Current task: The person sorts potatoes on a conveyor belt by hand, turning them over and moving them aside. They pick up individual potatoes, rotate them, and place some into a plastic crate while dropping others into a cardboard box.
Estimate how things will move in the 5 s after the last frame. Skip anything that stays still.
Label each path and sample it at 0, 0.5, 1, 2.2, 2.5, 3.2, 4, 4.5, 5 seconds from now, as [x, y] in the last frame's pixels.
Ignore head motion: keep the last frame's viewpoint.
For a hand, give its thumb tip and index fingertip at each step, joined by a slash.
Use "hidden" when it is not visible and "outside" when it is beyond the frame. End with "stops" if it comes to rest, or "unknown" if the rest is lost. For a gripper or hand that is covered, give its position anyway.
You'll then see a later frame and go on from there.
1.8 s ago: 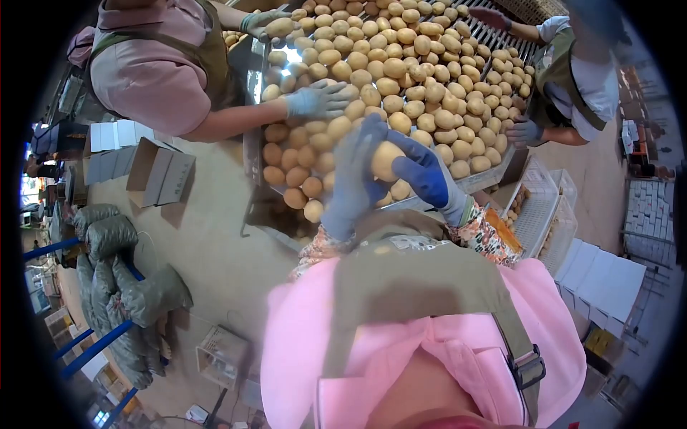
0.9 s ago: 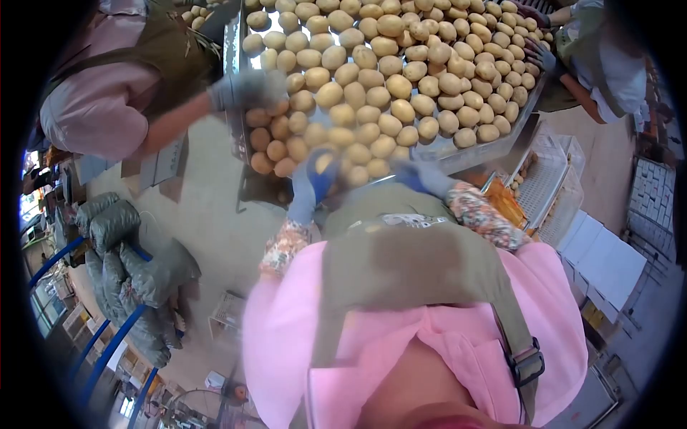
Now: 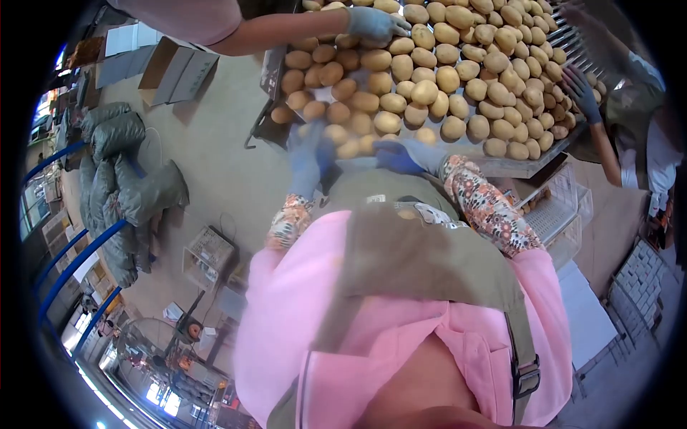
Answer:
yellow potato: [452, 129] [452, 129] [452, 129] [460, 121] [401, 133] [383, 140] hidden hidden hidden
left hand: [328, 142]/[318, 125] [350, 75]/[337, 56] [318, 130]/[304, 116] [301, 132]/[288, 124] [367, 82]/[355, 59] [327, 114]/[308, 95] [375, 147]/[371, 117] [325, 147]/[303, 124] [363, 101]/[341, 75]
right hand: [382, 162]/[378, 153] [442, 125]/[444, 100] [389, 132]/[380, 114] [448, 122]/[456, 111] [386, 136]/[407, 114] [380, 149]/[387, 134] [396, 148]/[401, 127] [466, 139]/[467, 128] [487, 114]/[484, 105]

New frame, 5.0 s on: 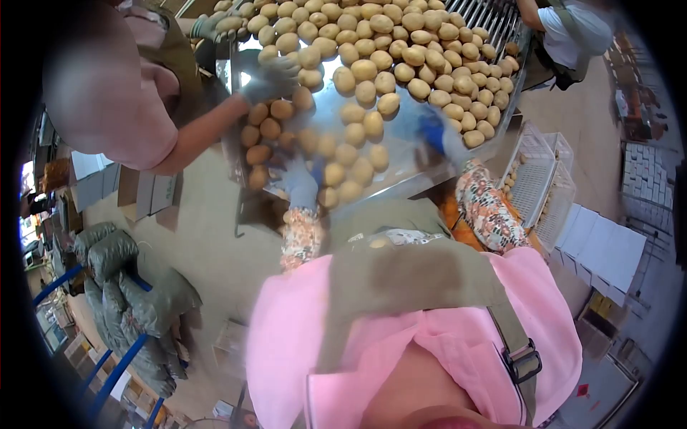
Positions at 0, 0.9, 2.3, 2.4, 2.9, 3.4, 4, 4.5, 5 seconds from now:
yellow potato: hidden hidden hidden hidden hidden hidden hidden [398, 143] [416, 154]
left hand: [321, 158]/[294, 143] [321, 161]/[289, 143] [315, 172]/[297, 154] [317, 183]/[299, 169] [293, 145]/[278, 133] [310, 209]/[285, 197] [322, 182]/[305, 161] [330, 186]/[311, 172] [298, 205]/[282, 193]
right hand: [431, 120]/[425, 113] [413, 78]/[423, 55] [387, 178]/[380, 158] [403, 166]/[397, 146] [354, 206]/[348, 182] [418, 160]/[420, 145] [365, 176]/[361, 154] [361, 173]/[352, 153] [411, 163]/[417, 142]

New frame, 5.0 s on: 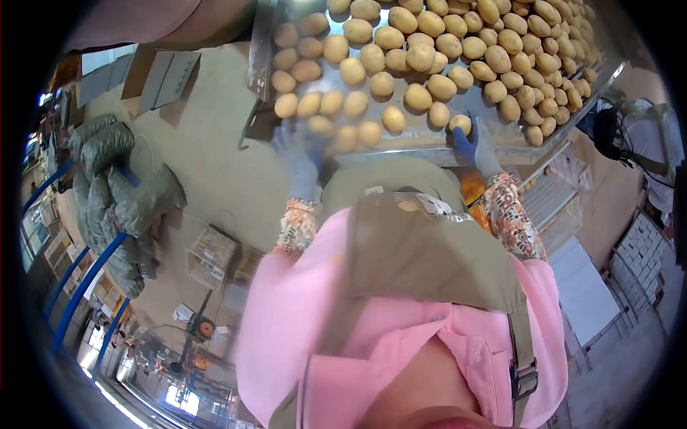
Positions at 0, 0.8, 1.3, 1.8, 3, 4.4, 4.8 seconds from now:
yellow potato: [460, 125] [407, 108] [395, 117] hidden hidden hidden hidden
yellow potato: hidden hidden hidden hidden [464, 107] [437, 108] [405, 130]
left hand: [318, 134]/[305, 116] [359, 145]/[339, 114] [413, 67]/[404, 39] [364, 141]/[354, 110] [383, 132]/[370, 102] [377, 122]/[358, 93] [346, 120]/[328, 96]
right hand: [452, 133]/[465, 114] [445, 120]/[454, 91] [420, 124]/[417, 112] [443, 136]/[447, 122] [438, 107]/[430, 103] [436, 125]/[437, 96] [398, 144]/[413, 113]

